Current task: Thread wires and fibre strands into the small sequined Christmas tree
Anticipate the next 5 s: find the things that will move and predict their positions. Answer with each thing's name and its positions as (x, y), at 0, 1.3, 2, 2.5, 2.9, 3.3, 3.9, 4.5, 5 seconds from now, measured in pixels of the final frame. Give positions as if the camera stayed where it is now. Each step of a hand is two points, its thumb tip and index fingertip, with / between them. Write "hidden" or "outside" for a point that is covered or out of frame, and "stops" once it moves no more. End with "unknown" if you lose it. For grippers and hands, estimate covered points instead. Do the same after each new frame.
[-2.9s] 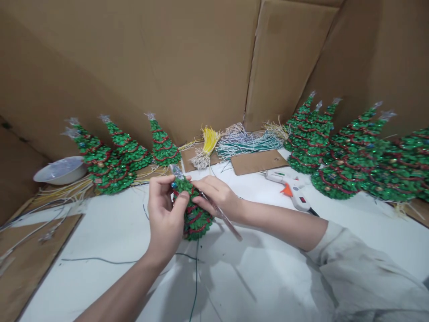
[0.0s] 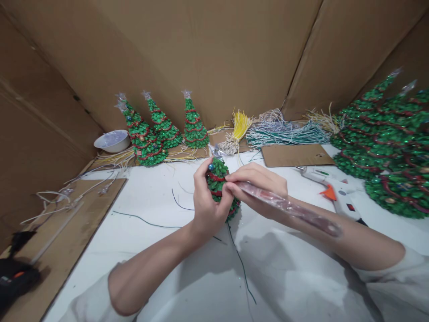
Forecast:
long metal tweezers: (283, 205) (290, 169) (293, 190) (290, 192) (288, 201) (281, 221) (283, 208) (286, 188) (279, 220)
right hand: (228, 187)/(226, 185) (231, 173)/(230, 181) (231, 176)/(228, 178) (229, 177)/(226, 181) (232, 181)/(229, 181) (228, 193)/(224, 184) (228, 185)/(226, 186) (233, 180)/(232, 179) (233, 196)/(227, 189)

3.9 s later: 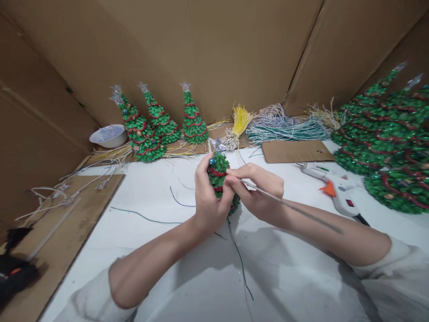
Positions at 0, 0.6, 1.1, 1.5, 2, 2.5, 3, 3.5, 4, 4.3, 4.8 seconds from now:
long metal tweezers: (285, 204) (288, 183) (281, 216) (272, 215) (277, 219) (284, 163) (271, 155) (270, 153) (287, 156) (288, 164) (334, 154)
left hand: (230, 181)/(213, 155) (229, 180)/(213, 155) (232, 182)/(213, 155) (232, 183)/(213, 155) (230, 180)/(212, 155) (229, 179)/(213, 155) (229, 180)/(214, 155) (230, 181)/(216, 156) (228, 178)/(212, 151) (221, 186)/(216, 165) (193, 173)/(199, 178)
right hand: (228, 181)/(227, 181) (234, 175)/(233, 175) (234, 192)/(228, 185) (236, 190)/(223, 186) (226, 188)/(223, 184) (231, 167)/(234, 176) (233, 159)/(235, 171) (234, 159)/(236, 173) (245, 161)/(244, 173) (242, 166)/(239, 172) (278, 146)/(270, 157)

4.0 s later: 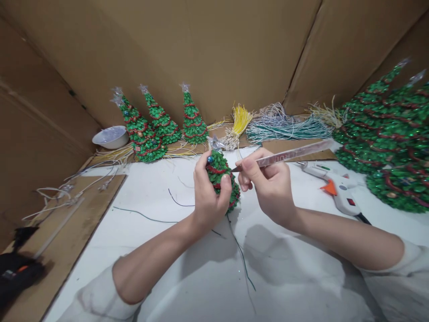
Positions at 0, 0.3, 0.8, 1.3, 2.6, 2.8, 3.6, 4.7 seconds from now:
long metal tweezers: (284, 156) (286, 163) (331, 153) (268, 208) (259, 208) (269, 207) (277, 193) (277, 198)
left hand: (227, 177)/(211, 151) (220, 185)/(214, 164) (193, 173)/(198, 178) (178, 166)/(175, 160) (225, 199)/(209, 166) stops
right hand: (243, 160)/(243, 172) (240, 165)/(238, 172) (276, 145)/(268, 156) (235, 185)/(236, 182) (226, 188)/(225, 184) (226, 186)/(229, 184) (229, 180)/(234, 180) (225, 179)/(232, 184)

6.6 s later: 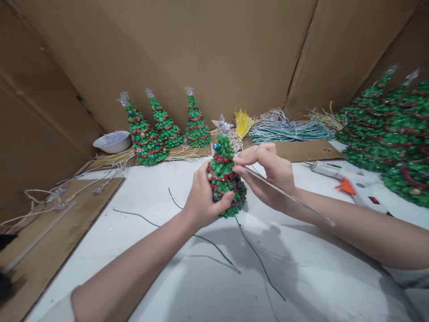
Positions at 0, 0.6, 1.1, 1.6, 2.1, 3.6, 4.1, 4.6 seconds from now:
long metal tweezers: (284, 193) (285, 195) (280, 197) (281, 196) (282, 196) (288, 194) (296, 169) (296, 160)
right hand: (234, 170)/(239, 172) (235, 172)/(240, 173) (232, 170)/(237, 174) (232, 168)/(238, 176) (233, 170)/(238, 173) (234, 167)/(237, 171) (236, 157)/(241, 166) (236, 152)/(243, 166)

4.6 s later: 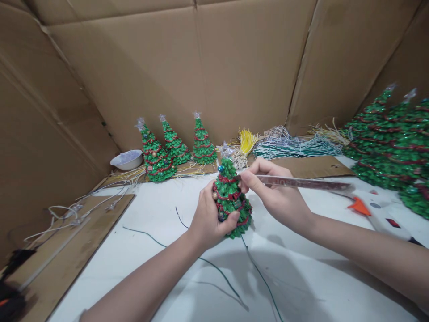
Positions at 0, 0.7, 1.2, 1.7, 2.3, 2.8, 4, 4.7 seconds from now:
long metal tweezers: (298, 182) (295, 180) (297, 189) (297, 190) (298, 198) (297, 199) (285, 171) (294, 175)
right hand: (241, 174)/(248, 187) (240, 175)/(249, 187) (242, 179)/(246, 185) (241, 182)/(247, 188) (241, 183)/(245, 186) (239, 185)/(243, 187) (237, 175)/(247, 190) (244, 169)/(249, 183)

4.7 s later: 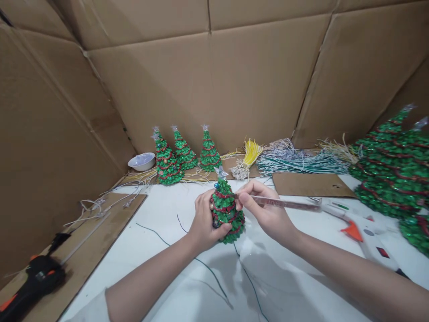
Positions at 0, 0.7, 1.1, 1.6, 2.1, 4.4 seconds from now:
long metal tweezers: (280, 203) (281, 219) (269, 231) (268, 234) (267, 231) (262, 206)
right hand: (239, 193)/(243, 203) (237, 202)/(239, 203) (232, 205)/(233, 203) (231, 205)/(232, 205) (230, 202)/(231, 201) unknown

